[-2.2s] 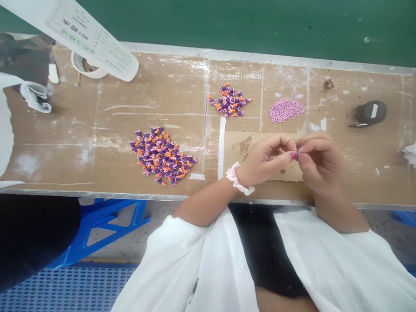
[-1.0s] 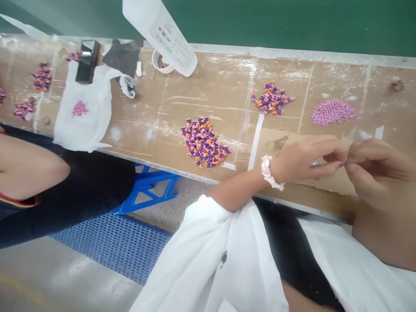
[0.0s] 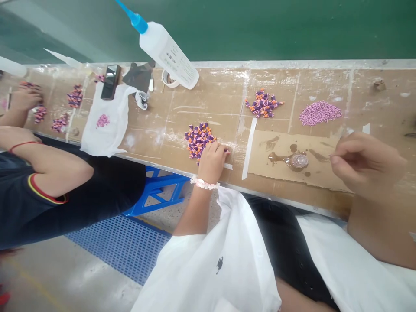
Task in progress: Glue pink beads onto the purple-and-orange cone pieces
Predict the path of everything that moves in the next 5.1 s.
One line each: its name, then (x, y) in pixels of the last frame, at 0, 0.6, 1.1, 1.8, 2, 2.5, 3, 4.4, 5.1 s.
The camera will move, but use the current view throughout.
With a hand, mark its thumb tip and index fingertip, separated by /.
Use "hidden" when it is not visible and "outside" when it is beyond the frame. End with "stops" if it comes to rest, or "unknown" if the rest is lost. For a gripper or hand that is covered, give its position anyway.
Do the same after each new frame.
thin applicator stick: (330, 156) (311, 152) (307, 156) (326, 152) (326, 153) (326, 153) (323, 155) hidden (329, 139)
purple-and-orange cone piece: hidden (310, 118) (295, 118) (317, 149) (320, 152) (319, 152) (316, 154) hidden hidden
left hand: (229, 151)/(229, 153) (320, 125)/(319, 125) (301, 117)/(300, 125) (329, 140)/(312, 151) (334, 143)/(316, 155) (331, 146)/(313, 154) (330, 149)/(309, 154) (217, 149)/(214, 150) (253, 140)/(254, 141)
right hand: (330, 156)/(337, 164) (311, 159)/(320, 166) (309, 162)/(315, 169) (330, 151)/(333, 159) (327, 151)/(332, 159) (326, 153)/(328, 160) (322, 154)/(323, 160) (331, 143)/(343, 160) (329, 140)/(337, 151)

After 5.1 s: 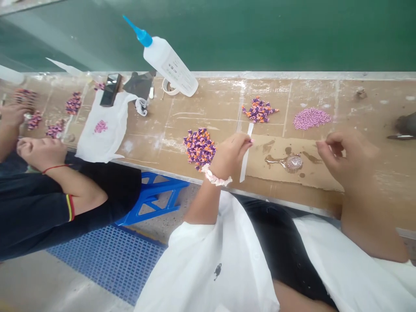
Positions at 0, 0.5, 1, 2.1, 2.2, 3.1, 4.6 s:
thin applicator stick: (319, 141) (325, 129) (330, 120) (337, 124) (337, 124) (329, 126) (315, 141)
purple-and-orange cone piece: (252, 141) (318, 144) (291, 127) (294, 128) (295, 129) (295, 127) (309, 143)
left hand: (249, 143)/(251, 145) (327, 149)/(318, 146) (297, 127)/(293, 129) (297, 130)/(295, 119) (297, 130)/(296, 121) (296, 130)/(298, 125) (316, 140)/(310, 149)
right hand: (319, 142)/(327, 151) (324, 140)/(317, 153) (333, 128)/(326, 121) (341, 128)/(340, 129) (342, 128)/(342, 128) (334, 131)/(332, 130) (314, 147)/(321, 142)

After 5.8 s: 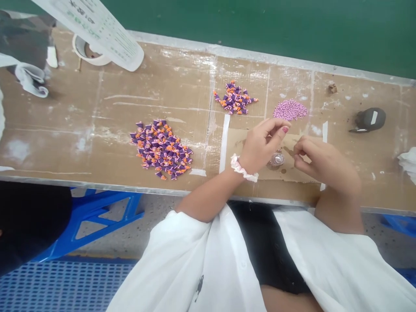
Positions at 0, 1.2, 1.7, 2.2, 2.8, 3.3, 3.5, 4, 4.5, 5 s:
thin applicator stick: (292, 155) (301, 146) (301, 148) (297, 148) (301, 140) (304, 129) (305, 125) (306, 118) (293, 121) (298, 124)
purple-and-orange cone piece: (285, 126) (292, 138) (291, 142) (289, 142) hidden hidden hidden hidden hidden hidden
purple-and-orange cone piece: hidden hidden hidden hidden hidden hidden hidden (211, 124) (264, 111) (265, 113)
left hand: (291, 127)/(290, 131) (306, 142)/(293, 142) (306, 146)/(290, 144) (307, 149)/(288, 145) (245, 100)/(249, 98) (188, 149)/(184, 159) (193, 150)/(187, 156) (210, 129)/(209, 136) (273, 110)/(264, 120) (272, 114)/(265, 121)
right hand: (297, 156)/(299, 161) (303, 149)/(307, 154) (301, 151)/(302, 156) (298, 150)/(299, 154) (306, 139)/(313, 154) (310, 144)/(327, 164) (308, 142)/(322, 160) (306, 129)/(303, 119) (302, 133)/(291, 124) (299, 127)/(297, 129)

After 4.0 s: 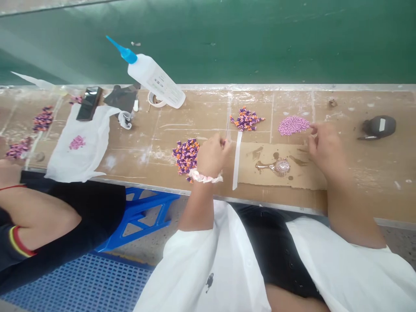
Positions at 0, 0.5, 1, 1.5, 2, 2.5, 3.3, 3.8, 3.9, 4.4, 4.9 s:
thin applicator stick: (309, 129) (298, 132) (303, 135) (297, 142) (293, 148) (294, 148) (290, 157) (288, 163) (287, 163) (289, 162) (299, 155)
purple-and-orange cone piece: (227, 140) (266, 127) (267, 128) (285, 141) (286, 144) (288, 144) (291, 146) (276, 133) (277, 134) (276, 135) (290, 151)
left hand: (226, 143)/(226, 148) (273, 126)/(266, 133) (273, 128)/(268, 134) (294, 146)/(287, 148) (296, 147)/(287, 153) (297, 144)/(286, 152) (295, 150)/(291, 152) (286, 134)/(279, 140) (286, 134)/(279, 140) (286, 134)/(279, 139) (296, 148)/(292, 155)
right hand: (310, 139)/(306, 131) (307, 142)/(297, 135) (305, 138)/(303, 139) (298, 142)/(299, 143) (293, 149)/(292, 149) (294, 151)/(297, 152) (300, 156)/(304, 158) (293, 166)/(296, 172) (291, 167)/(294, 172) (292, 165)/(295, 170) (302, 156)/(304, 159)

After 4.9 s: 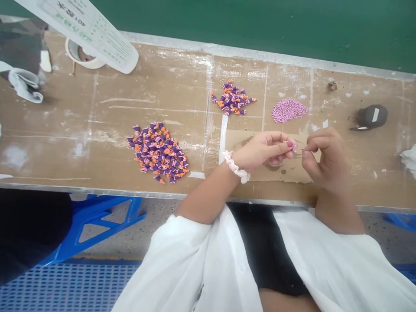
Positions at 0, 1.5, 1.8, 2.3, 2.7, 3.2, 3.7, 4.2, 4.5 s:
thin applicator stick: (301, 150) (302, 126) (301, 120) (305, 120) (303, 119) (302, 130) (297, 138) stops
purple-and-orange cone piece: (292, 146) (253, 106) hidden hidden hidden hidden hidden hidden hidden
purple-and-orange cone piece: hidden hidden hidden (258, 113) (260, 114) (286, 136) (293, 140) stops
left hand: (305, 144)/(292, 150) (255, 105)/(258, 105) (249, 106)/(249, 96) (255, 113)/(258, 109) (257, 116)/(261, 111) (287, 139)/(287, 137) (298, 144)/(292, 146) (296, 144)/(290, 148) (290, 146)/(290, 150)
right hand: (303, 151)/(307, 155) (306, 130)/(304, 131) (305, 126)/(301, 122) (307, 123)/(303, 124) (306, 122)/(304, 124) (313, 124)/(310, 129) (297, 140)/(297, 143) (302, 142)/(301, 144) (295, 144)/(299, 147)

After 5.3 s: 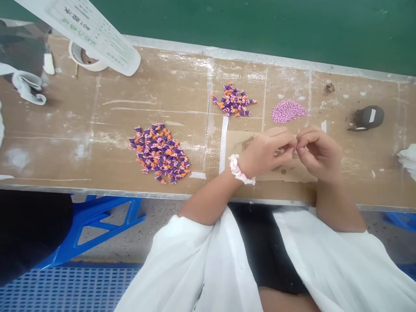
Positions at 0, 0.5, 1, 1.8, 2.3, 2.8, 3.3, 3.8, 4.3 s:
thin applicator stick: (289, 150) (286, 155) (282, 157) (290, 154) (292, 154) (294, 154) (299, 148) (302, 152) (298, 154)
purple-and-orange cone piece: (294, 151) (281, 127) (281, 127) hidden hidden hidden hidden hidden hidden
purple-and-orange cone piece: hidden hidden hidden hidden hidden (262, 140) (293, 143) (298, 151) (297, 154)
left hand: (290, 151)/(290, 155) (280, 129)/(280, 135) (280, 130)/(280, 135) (206, 154)/(203, 157) (189, 165)/(187, 167) (269, 133)/(253, 141) (300, 139)/(286, 143) (304, 150)/(288, 152) (304, 154)/(287, 154)
right hand: (295, 149)/(300, 152) (289, 159)/(294, 165) (285, 161)/(289, 167) (293, 153)/(299, 158) (295, 152)/(300, 158) (297, 149)/(302, 154) (300, 151)/(306, 155) (300, 154)/(307, 158) (297, 156)/(302, 162)

